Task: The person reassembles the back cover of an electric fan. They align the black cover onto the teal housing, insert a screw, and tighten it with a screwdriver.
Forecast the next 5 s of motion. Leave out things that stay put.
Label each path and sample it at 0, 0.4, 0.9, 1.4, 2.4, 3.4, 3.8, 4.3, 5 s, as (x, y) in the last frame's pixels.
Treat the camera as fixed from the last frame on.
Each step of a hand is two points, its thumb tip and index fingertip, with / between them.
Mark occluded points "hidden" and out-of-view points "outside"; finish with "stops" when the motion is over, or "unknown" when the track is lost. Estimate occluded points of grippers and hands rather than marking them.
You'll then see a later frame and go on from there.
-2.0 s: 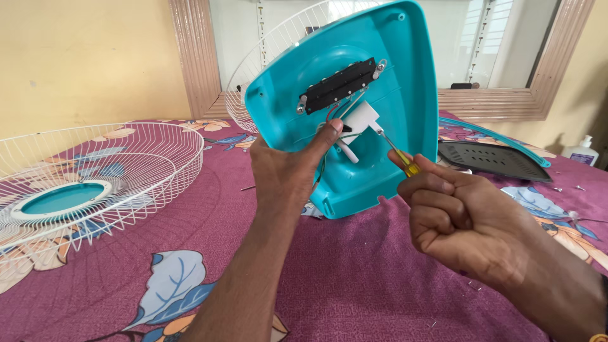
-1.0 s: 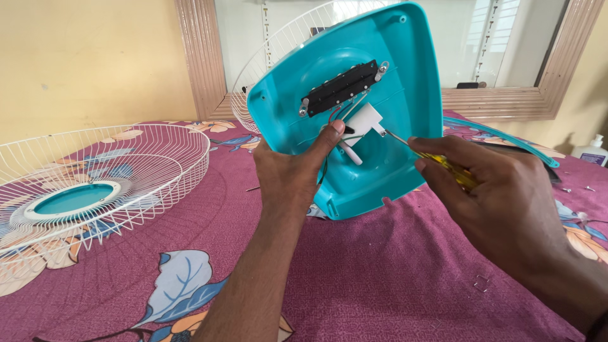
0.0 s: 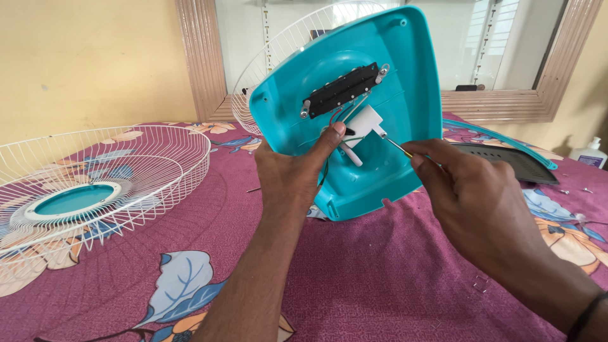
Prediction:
yellow-handled screwdriver: (416, 159) (405, 157) (409, 167) (409, 164) (435, 159) (427, 162) (415, 156) (407, 151) (416, 161)
left hand: (340, 128)/(315, 113) (341, 125)/(322, 113) (344, 127)/(327, 115) (340, 126)/(321, 112) (341, 126)/(313, 107) (345, 125)/(320, 107) (352, 127)/(319, 105) (329, 106)/(319, 110) (334, 118)/(319, 116)
right hand: (418, 163)/(412, 150) (414, 158)/(405, 166) (420, 158)/(391, 168) (426, 161)/(391, 155) (424, 169)/(420, 146) (417, 168)/(412, 151) (412, 158)/(416, 151) (409, 155)/(409, 161) (423, 145)/(406, 156)

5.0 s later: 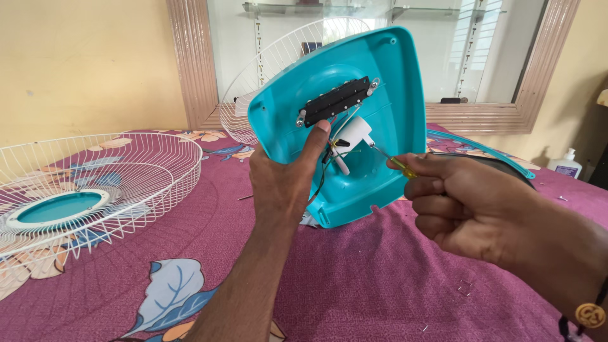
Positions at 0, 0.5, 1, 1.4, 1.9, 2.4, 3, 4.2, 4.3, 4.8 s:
yellow-handled screwdriver: (404, 169) (401, 171) (411, 172) (438, 177) (428, 181) (415, 192) (436, 176) (456, 195) (453, 199) (463, 197)
left hand: (325, 127)/(310, 125) (327, 126)/(312, 119) (317, 124)/(305, 121) (297, 122)/(239, 114) (364, 157)/(356, 147) (403, 167)/(379, 153) (427, 189)/(414, 192) (401, 204)/(393, 201) (400, 203)/(391, 197) (403, 204)/(396, 201)
right hand: (410, 153)/(395, 164) (418, 167)/(386, 163) (426, 158)/(403, 167) (428, 167)/(430, 175) (429, 186)/(421, 186) (423, 196)/(408, 188) (441, 177)/(426, 177) (495, 180)/(488, 184) (496, 182)/(488, 187) (499, 189)/(495, 192)

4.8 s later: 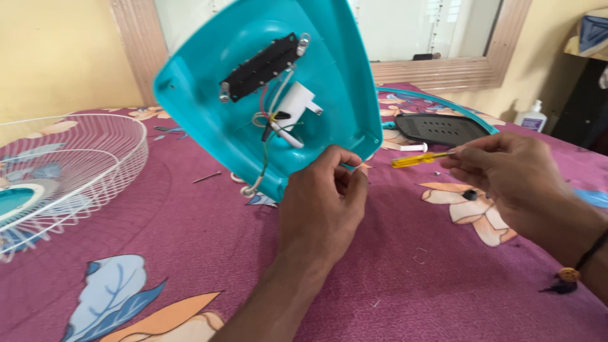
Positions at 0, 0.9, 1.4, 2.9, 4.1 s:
yellow-handled screwdriver: (425, 158) (407, 171) (430, 174) stops
black vented back cover: (443, 129) (443, 129) (443, 129) (443, 129) (463, 126)
left hand: (365, 170)/(359, 167) (385, 167)/(379, 167) (383, 171)/(377, 173) (433, 148)/(408, 140) (430, 152)/(400, 136)
right hand: (466, 148)/(462, 152) (428, 185)/(429, 179) (432, 164)/(430, 164) (466, 146)/(468, 135) (476, 162)/(484, 154)

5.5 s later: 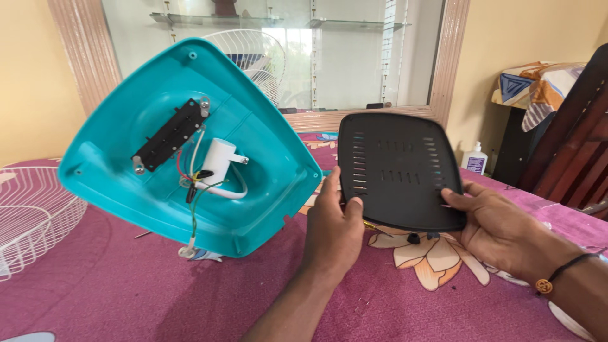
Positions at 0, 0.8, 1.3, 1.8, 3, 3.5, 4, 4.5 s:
teal fan housing: (192, 150) (192, 150) (192, 150) (192, 150) (192, 150) (192, 150) (208, 154) (246, 142)
black vented back cover: (400, 172) (370, 113) (315, 150) (300, 139) (310, 148) (311, 153) (326, 155) (331, 155)
left hand: (358, 193)/(338, 160) (379, 163)/(345, 149) (334, 157)/(329, 147) (266, 167)/(266, 141) (74, 191)/(80, 188) (131, 228)/(148, 240) (168, 196)/(142, 181) (196, 156)/(166, 120)
right hand: (450, 188)/(438, 185) (409, 161)/(429, 138) (344, 215)/(350, 176) (359, 171)/(370, 148) (371, 150)/(370, 146) (370, 153)/(370, 151) (384, 154)/(384, 151) (385, 156)/(387, 157)

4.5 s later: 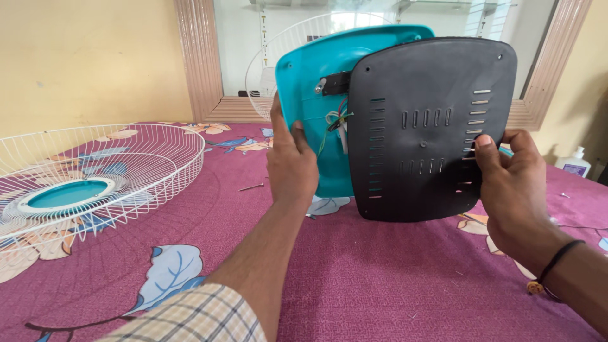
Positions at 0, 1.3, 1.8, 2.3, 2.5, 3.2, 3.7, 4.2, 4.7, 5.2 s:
teal fan housing: (348, 110) (322, 107) (318, 105) (303, 107) (300, 108) (304, 106) (333, 100) (353, 87) (370, 71) (383, 71)
black vented back cover: (428, 130) (449, 129) (473, 136) (460, 177) (443, 191) (417, 199) stops
white power cord: hidden (291, 191) (288, 189) (279, 193) (279, 194) (293, 189) (303, 186) (320, 176) (316, 149) (356, 151)
left hand: (298, 121)/(278, 87) (270, 119)/(274, 121) (302, 140)/(274, 123) (279, 155)/(253, 123) (279, 155)/(253, 122) (278, 160)/(258, 129) (293, 148)/(283, 113) (316, 108)/(303, 97) (343, 167)/(323, 150) (366, 158)/(355, 148)
right hand: (482, 139)/(482, 141) (514, 132)/(506, 140) (530, 155)/(514, 160) (518, 167)/(514, 170) (493, 180)/(488, 195) (479, 183)/(498, 175) (395, 138)/(403, 124) (417, 124)/(410, 144) (417, 128)/(402, 135) (420, 130)/(404, 139)

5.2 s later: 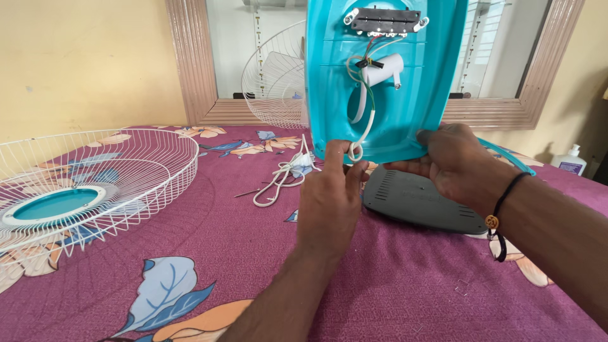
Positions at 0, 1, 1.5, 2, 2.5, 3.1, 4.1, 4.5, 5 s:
teal fan housing: (382, 69) (367, 82) (367, 77) (370, 83) (370, 83) (372, 80) (372, 84) (376, 90) (369, 80)
white power cord: (355, 151) (350, 152) (352, 153) (336, 153) (356, 155) (357, 152) (341, 162) (339, 167) (348, 167)
left hand: (365, 159)/(354, 149) (351, 160)/(349, 151) (355, 163)/(344, 166) (343, 150)/(320, 149) (353, 169)/(356, 137) (353, 177)/(352, 139) (320, 146)/(297, 109) (340, 146)/(309, 136) (356, 162)/(304, 146)
right hand: (419, 130)/(403, 139) (407, 138)/(390, 146) (407, 137)/(390, 146) (410, 141)/(394, 152) (409, 140)/(389, 150) (409, 135)/(391, 150) (408, 140)/(391, 154) (412, 143)/(394, 161) (406, 138)/(387, 154)

